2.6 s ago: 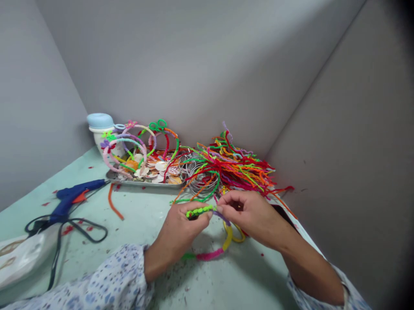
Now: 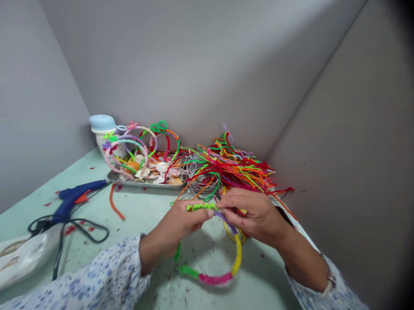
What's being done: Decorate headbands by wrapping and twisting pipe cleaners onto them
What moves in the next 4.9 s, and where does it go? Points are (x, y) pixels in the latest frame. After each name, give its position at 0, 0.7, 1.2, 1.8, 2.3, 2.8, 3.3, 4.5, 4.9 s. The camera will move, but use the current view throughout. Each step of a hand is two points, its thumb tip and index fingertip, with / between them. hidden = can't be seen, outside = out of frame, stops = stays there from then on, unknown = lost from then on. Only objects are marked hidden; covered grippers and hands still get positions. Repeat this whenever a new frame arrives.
multicolored pipe-cleaner headband with lime-green ornament: (210, 208) (210, 206) (210, 205) (210, 210) (211, 217) (210, 221) (204, 224) (205, 204) (208, 200)
left hand: (215, 212)/(203, 223) (213, 209)/(205, 221) (214, 209)/(210, 220) (215, 213)/(215, 219) (217, 221)/(216, 232) (218, 225)/(212, 238) (216, 227)/(206, 238) (213, 210)/(212, 211) (199, 198)/(199, 198)
right hand: (224, 209)/(216, 213) (224, 210)/(215, 214) (224, 210)/(214, 206) (218, 212)/(212, 207) (218, 212)/(219, 221) (215, 214)/(217, 221) (212, 220)/(210, 222) (211, 203)/(208, 201) (216, 199)/(213, 199)

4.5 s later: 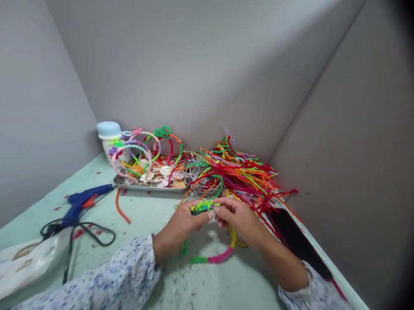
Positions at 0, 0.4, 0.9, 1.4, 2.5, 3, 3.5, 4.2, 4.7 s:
left hand: (216, 213)/(215, 214) (202, 201)/(202, 201) (200, 201)/(200, 202) (201, 200)/(201, 202) (204, 204)/(202, 211) (204, 204)/(201, 217) (205, 204)/(200, 217) (208, 209)/(204, 222) (215, 218)/(211, 228)
right hand: (214, 206)/(211, 204) (219, 202)/(216, 202) (216, 204)/(218, 215) (217, 203)/(219, 216) (220, 200)/(219, 216) (221, 200)/(219, 207) (224, 198)/(218, 205) (217, 204)/(213, 199) (217, 207)/(218, 214)

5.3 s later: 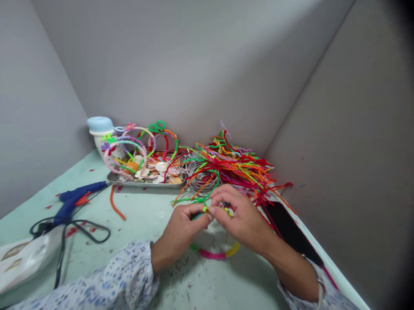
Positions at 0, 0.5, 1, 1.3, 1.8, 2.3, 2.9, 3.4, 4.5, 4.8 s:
multicolored pipe-cleaner headband with lime-green ornament: (207, 210) (207, 213) (209, 217) (211, 219) (211, 210) (212, 212) (211, 207) (213, 209) (211, 211) (206, 197)
left hand: (214, 214)/(212, 225) (216, 218)/(214, 228) (217, 222)/(216, 234) (218, 225)/(217, 236) (213, 211)/(213, 218) (215, 218)/(215, 226) (211, 211)/(210, 218) (211, 211)/(210, 218) (215, 214)/(217, 218) (200, 198)/(196, 208)
right hand: (213, 208)/(211, 210) (215, 210)/(213, 213) (219, 211)/(219, 219) (218, 213)/(221, 222) (218, 202)/(217, 204) (218, 204)/(216, 212) (219, 204)/(218, 210) (217, 203)/(215, 205) (216, 204)/(215, 211) (218, 192)/(213, 191)

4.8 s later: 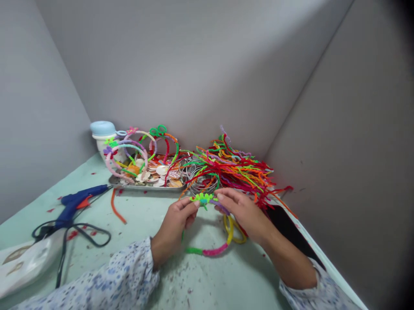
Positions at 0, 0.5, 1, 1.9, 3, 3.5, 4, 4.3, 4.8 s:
left hand: (201, 202)/(196, 212) (197, 201)/(193, 212) (198, 201)/(195, 209) (199, 204)/(196, 212) (192, 195)/(195, 199) (192, 194)/(193, 195) (193, 198)/(193, 199) (193, 197)/(193, 198) (199, 204)/(200, 210)
right hand: (218, 196)/(213, 195) (216, 201)/(211, 203) (217, 201)/(210, 201) (215, 205)/(208, 204) (216, 206)/(211, 208) stops

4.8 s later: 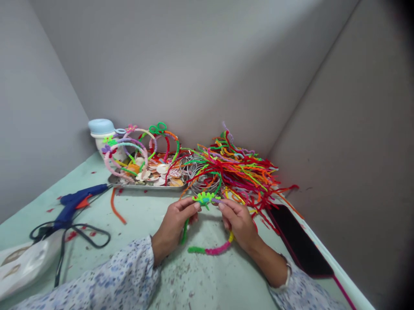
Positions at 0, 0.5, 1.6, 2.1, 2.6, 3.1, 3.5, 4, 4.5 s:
multicolored pipe-cleaner headband with lime-green ornament: (207, 201) (207, 200) (210, 202) (210, 204) (209, 207) (211, 210) (211, 211) (207, 214) (208, 218)
left hand: (201, 204)/(201, 210) (202, 204)/(199, 215) (204, 208)/(200, 216) (206, 210)/(203, 220) (211, 211)/(204, 224) (211, 215)/(210, 224) (212, 215)/(214, 221) (214, 218)/(208, 230) (216, 222)/(209, 236)
right hand: (219, 203)/(213, 206) (221, 203)/(215, 203) (220, 203)/(214, 203) (219, 197)/(218, 205) (216, 200)/(217, 209) (218, 203)/(221, 215) (216, 203)/(218, 215) (213, 208)/(210, 213) (213, 210)/(213, 213)

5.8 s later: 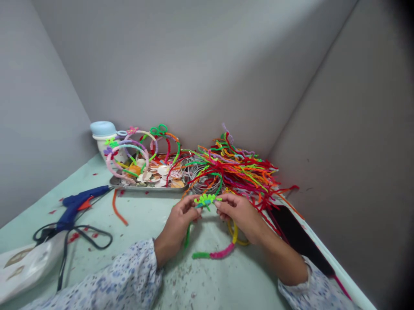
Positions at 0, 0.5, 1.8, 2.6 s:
multicolored pipe-cleaner headband with lime-green ornament: (208, 201) (208, 199) (211, 180) (170, 129)
left hand: (202, 210)/(203, 198) (194, 198)/(193, 200) (196, 199)/(197, 197) (197, 210)/(198, 210)
right hand: (214, 203)/(214, 204) (216, 201)/(217, 203) (228, 191)/(223, 184) (193, 144)/(193, 153)

